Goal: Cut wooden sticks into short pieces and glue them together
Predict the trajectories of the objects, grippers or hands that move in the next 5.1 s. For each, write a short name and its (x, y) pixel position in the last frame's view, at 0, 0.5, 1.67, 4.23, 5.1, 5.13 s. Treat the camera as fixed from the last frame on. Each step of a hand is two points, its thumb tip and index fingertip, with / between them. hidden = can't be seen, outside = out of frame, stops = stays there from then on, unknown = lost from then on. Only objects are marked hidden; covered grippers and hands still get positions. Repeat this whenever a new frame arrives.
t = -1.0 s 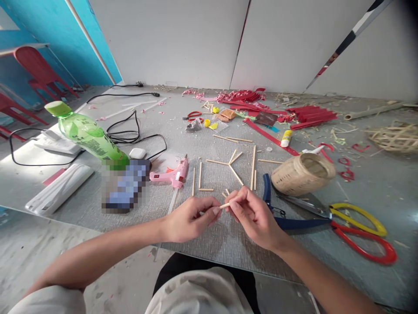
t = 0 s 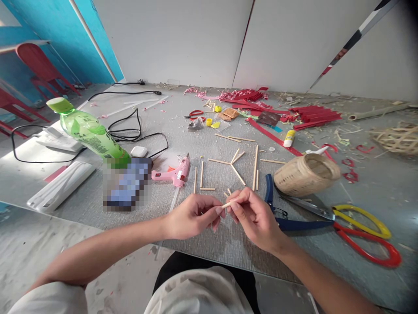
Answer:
short wooden stick: (227, 205) (227, 206) (222, 209) (259, 264) (220, 207) (220, 207)
left hand: (228, 210)/(222, 223) (228, 209)/(221, 222) (228, 209)/(214, 222) (266, 271)/(269, 295) (198, 188)/(202, 187) (199, 187)/(203, 186)
right hand: (233, 205)/(235, 209) (231, 207)/(234, 212) (227, 212)/(225, 211) (255, 305)/(263, 272) (218, 216)/(222, 199) (217, 216)/(222, 198)

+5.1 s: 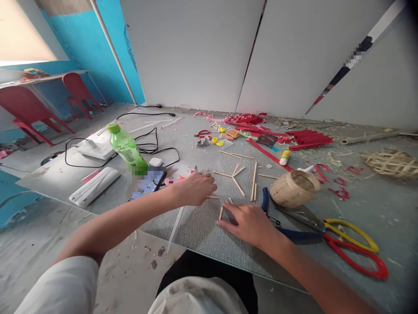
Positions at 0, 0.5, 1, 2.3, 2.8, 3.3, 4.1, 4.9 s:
short wooden stick: (212, 197) (219, 200) (216, 214) stops
blue-handled cutter: (278, 225) (278, 225) (278, 225) hidden (342, 237) (335, 232) stops
left hand: (204, 194)/(207, 193) (213, 199)/(207, 198) (207, 222)/(215, 204) (207, 205)/(218, 199) (208, 217)/(219, 202) (198, 190)/(206, 182) (210, 217)/(214, 209) (211, 215)/(213, 211)

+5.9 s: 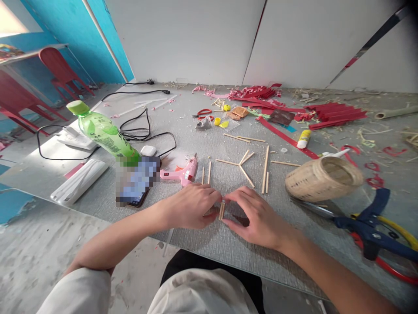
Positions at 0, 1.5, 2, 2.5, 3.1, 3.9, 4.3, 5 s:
pink hot glue gun: (187, 173) (187, 173) (187, 173) (188, 172) (190, 167) (177, 201) (185, 200) (188, 201)
left hand: (215, 213)/(217, 206) (215, 212)/(217, 205) (215, 212)/(218, 205) (174, 184)/(183, 177) (175, 176)/(183, 159) (188, 220)/(181, 224) (192, 220)/(174, 229) (196, 220)/(180, 227)
right hand: (226, 217)/(224, 203) (226, 217)/(224, 203) (227, 217)/(224, 202) (246, 194)/(242, 194) (246, 196)/(241, 197) unknown

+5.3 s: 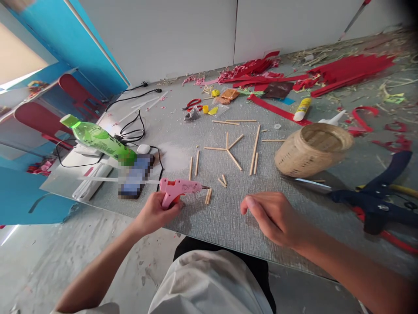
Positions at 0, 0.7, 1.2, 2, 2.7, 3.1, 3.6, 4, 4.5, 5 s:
right hand: (248, 201)/(247, 218) (246, 201)/(246, 218) (245, 202)/(246, 218) (236, 206)/(238, 209) (213, 205)/(212, 180) stops

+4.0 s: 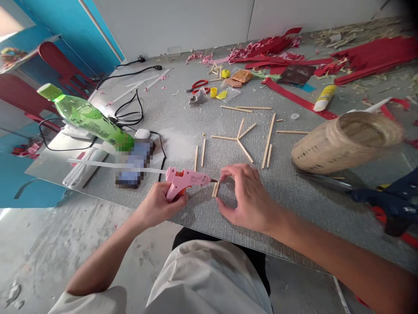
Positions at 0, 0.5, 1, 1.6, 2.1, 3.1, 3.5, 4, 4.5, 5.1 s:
pink hot glue gun: (184, 179) (184, 179) (184, 179) (184, 178) (183, 181) (184, 175) (185, 176) (186, 177) (182, 171) (194, 165)
left hand: (186, 199)/(173, 204) (186, 198)/(174, 204) (187, 197)/(173, 204) (187, 199)/(172, 203) (185, 197)/(169, 205) (182, 190)/(162, 198) (182, 191)/(163, 199) (182, 190)/(164, 198) (186, 187)/(167, 197) (205, 189)/(195, 193)
right hand: (220, 196)/(220, 174) (220, 196)/(220, 174) (220, 196)/(220, 174) (221, 196)/(220, 175) (220, 196)/(220, 175) (219, 196)/(219, 173) (219, 196)/(220, 174) (219, 196)/(220, 174) (221, 196)/(223, 174) (233, 202)/(226, 205)

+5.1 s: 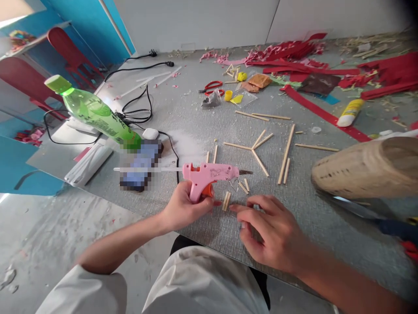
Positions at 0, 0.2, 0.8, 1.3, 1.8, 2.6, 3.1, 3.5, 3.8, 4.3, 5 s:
pink hot glue gun: (206, 175) (208, 176) (210, 177) (181, 186) (188, 185) (190, 189) stops
left hand: (217, 203)/(206, 207) (217, 204)/(209, 207) (217, 204)/(209, 207) (191, 210)/(183, 210) (193, 203)/(174, 211) (194, 204)/(179, 213) (192, 204)/(183, 213) (191, 204)/(180, 211) stops
right hand: (246, 219)/(239, 223) (246, 219)/(238, 222) (247, 221)/(239, 224) (246, 227)/(240, 235) (238, 230)/(232, 231) (237, 228)/(221, 210) stops

